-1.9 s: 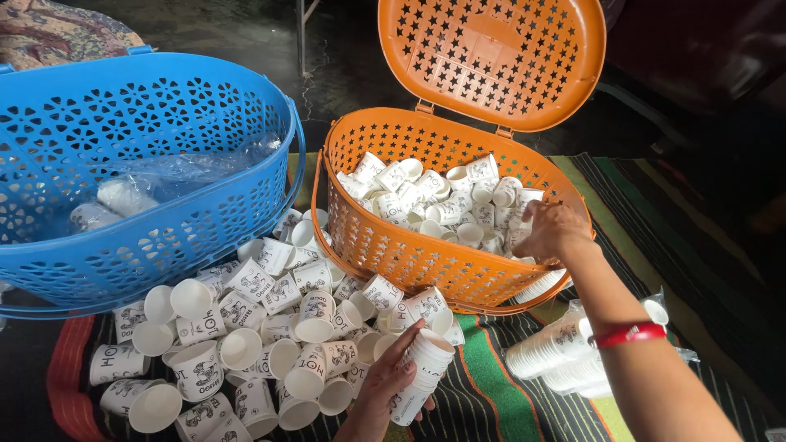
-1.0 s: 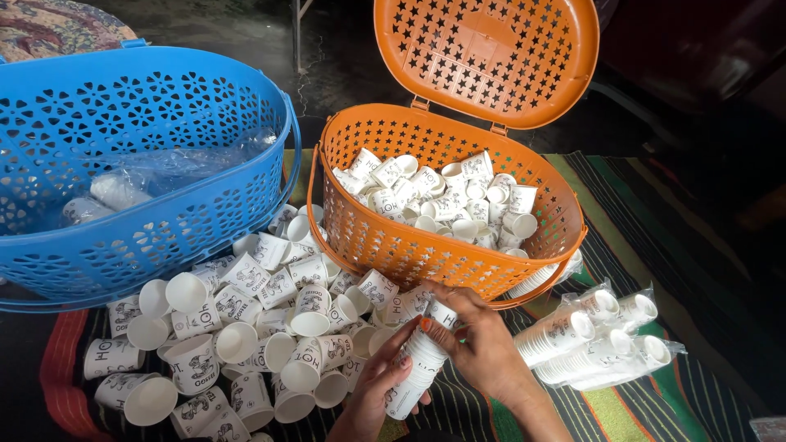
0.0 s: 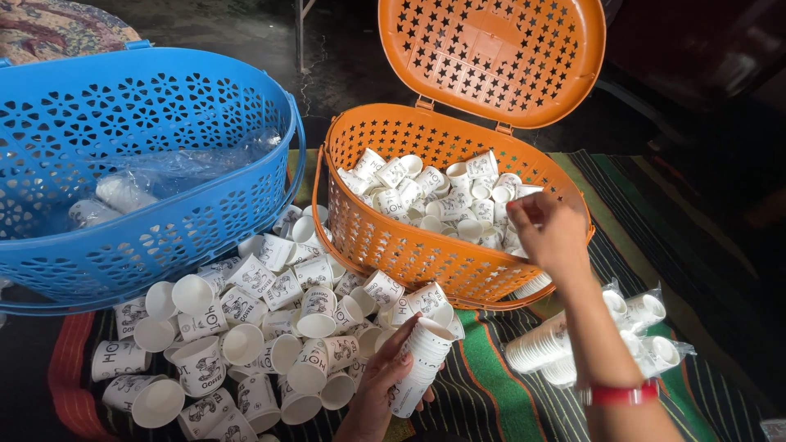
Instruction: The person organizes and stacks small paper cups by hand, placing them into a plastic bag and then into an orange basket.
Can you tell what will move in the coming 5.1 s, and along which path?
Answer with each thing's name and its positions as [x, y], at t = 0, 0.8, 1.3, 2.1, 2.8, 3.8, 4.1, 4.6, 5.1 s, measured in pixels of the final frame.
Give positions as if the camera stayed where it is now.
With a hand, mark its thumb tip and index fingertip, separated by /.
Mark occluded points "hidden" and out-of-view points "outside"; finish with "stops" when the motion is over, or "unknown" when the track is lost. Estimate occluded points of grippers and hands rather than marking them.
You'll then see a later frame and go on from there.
white printed paper cup: hidden [487, 227] [468, 264] hidden hidden hidden hidden hidden hidden
white printed paper cup: [527, 196] [527, 196] [527, 196] [527, 196] [530, 191] [449, 313] [447, 322] hidden hidden
right hand: [509, 207]/[517, 212] [488, 224]/[484, 212] [489, 272]/[490, 242] [509, 235]/[507, 223] [517, 214]/[524, 206] [466, 317]/[459, 294] [457, 325]/[450, 308] [502, 237]/[491, 228] [473, 177]/[477, 163]

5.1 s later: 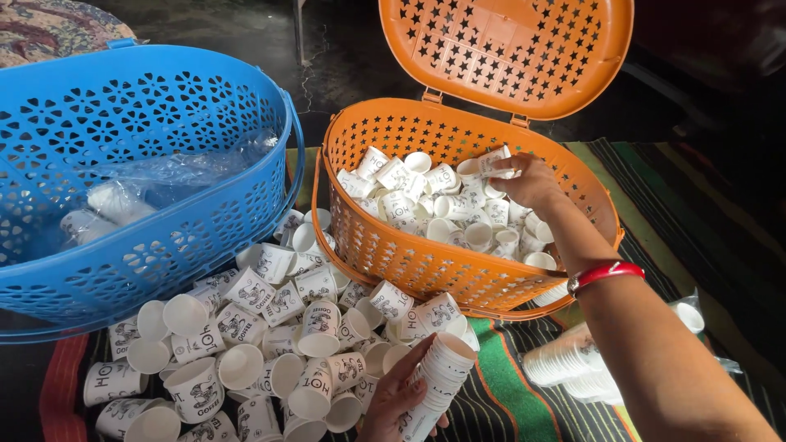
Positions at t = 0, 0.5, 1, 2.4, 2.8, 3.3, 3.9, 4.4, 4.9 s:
white printed paper cup: [495, 162] [497, 169] [524, 235] [458, 343] hidden hidden hidden hidden hidden
white printed paper cup: [539, 227] [539, 227] [539, 227] [539, 227] [539, 227] [542, 230] [530, 241] [480, 348] [474, 364]
right hand: [490, 183]/[494, 168] [486, 195]/[489, 180] [540, 248]/[557, 200] [471, 352]/[463, 335] [545, 217]/[550, 212] [533, 224]/[536, 218] [561, 244]/[560, 205] [503, 344]/[485, 315] [480, 374]/[464, 346]

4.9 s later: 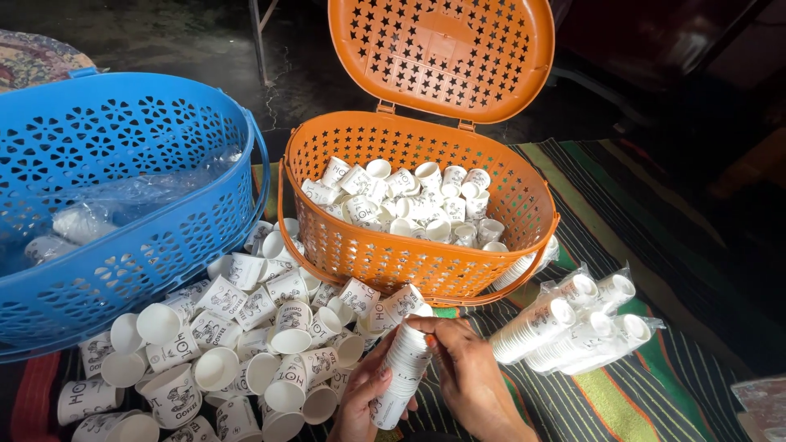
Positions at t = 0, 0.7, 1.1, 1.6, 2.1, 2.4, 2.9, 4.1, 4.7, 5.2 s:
stack of nested paper cups: [402, 374] [381, 356] [380, 332] [420, 316] [429, 312] [431, 301] [434, 301] [428, 300] [424, 304] [434, 302]
white printed paper cup: hidden hidden hidden hidden hidden hidden hidden [393, 246] [407, 284] hidden
left hand: [386, 373]/[401, 328] [349, 362]/[360, 318] [355, 354]/[354, 313] [400, 262]/[396, 230] [409, 254]/[408, 207] [391, 246]/[387, 192] [393, 243]/[380, 219] [402, 252]/[376, 231] [427, 292]/[411, 255] [461, 269]/[439, 247]
right hand: [431, 346]/[415, 322] [391, 378]/[418, 300] [378, 380]/[388, 314] [417, 357]/[423, 302] [431, 349]/[432, 298] [428, 337]/[436, 292] [431, 334]/[439, 292] [423, 336]/[434, 291] [423, 337]/[432, 292] [419, 331]/[432, 288]

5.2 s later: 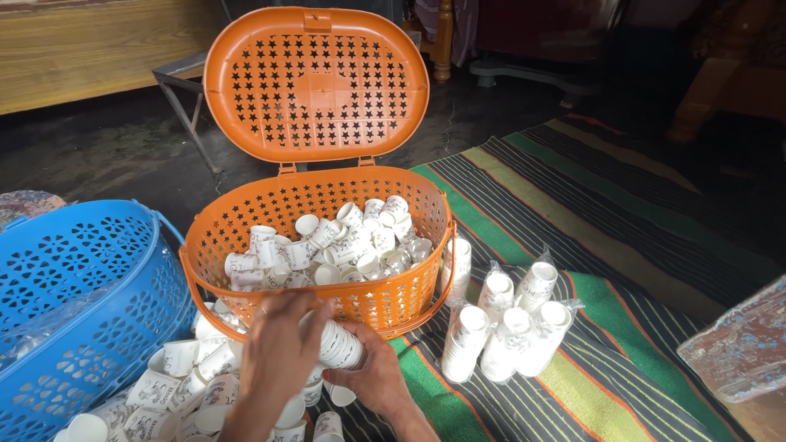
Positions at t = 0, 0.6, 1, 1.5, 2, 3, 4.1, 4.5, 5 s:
white printed paper cup: hidden hidden hidden hidden hidden hidden hidden [302, 249] [283, 267]
left hand: [332, 310]/[317, 292] [298, 289]/[294, 266] [308, 293]/[299, 277] [310, 295]/[296, 282] [313, 255]/[310, 235] [319, 265]/[305, 271] [285, 288]/[277, 280] [309, 255]/[296, 232] [300, 266]/[261, 239]

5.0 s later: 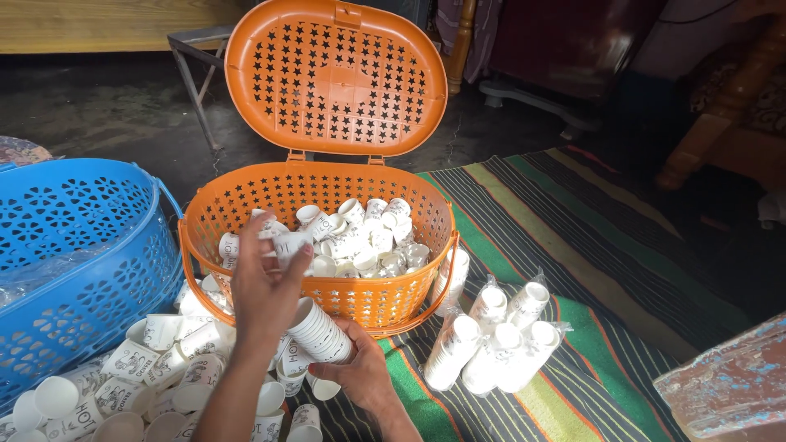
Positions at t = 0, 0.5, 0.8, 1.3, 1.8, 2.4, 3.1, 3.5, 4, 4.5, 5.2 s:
stack of nested paper cups: [318, 331] [325, 334] [323, 331] [335, 337] [320, 329] [319, 332] [330, 336] [327, 336] [335, 334] [317, 325] [318, 328]
white printed paper cup: [291, 249] [294, 297] [295, 299] hidden hidden hidden hidden hidden hidden hidden hidden
left hand: [309, 250]/[273, 218] [309, 299]/[303, 262] [302, 291]/[295, 263] [331, 300]/[313, 281] [288, 279]/[274, 240] [281, 272]/[275, 249] [320, 292]/[314, 274] [316, 286]/[310, 269] [338, 306]/[318, 275] [293, 252]/[273, 238] [276, 247]/[287, 234]

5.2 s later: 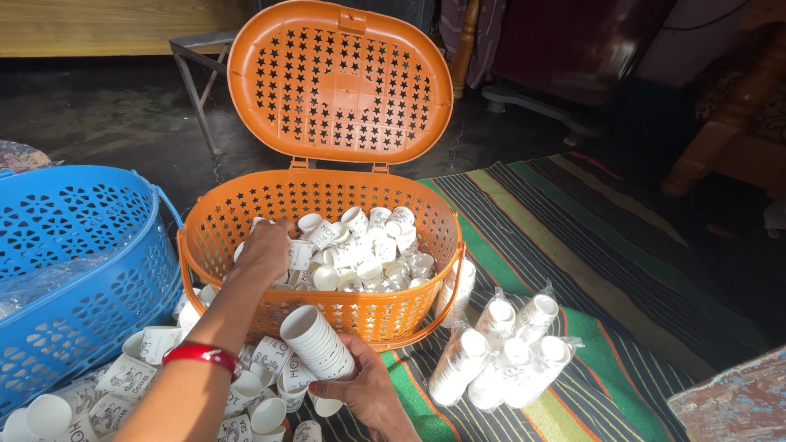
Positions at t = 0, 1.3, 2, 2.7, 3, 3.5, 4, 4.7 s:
white printed paper cup: hidden hidden hidden hidden hidden [302, 250] [293, 274] [321, 324]
left hand: [275, 259]/[286, 244] [302, 236]/[278, 214] [293, 285]/[277, 264] [279, 268]/[280, 260] [282, 273]/[291, 256] [308, 268]/[295, 253] [312, 278]/[300, 250] [338, 335]/[321, 292]

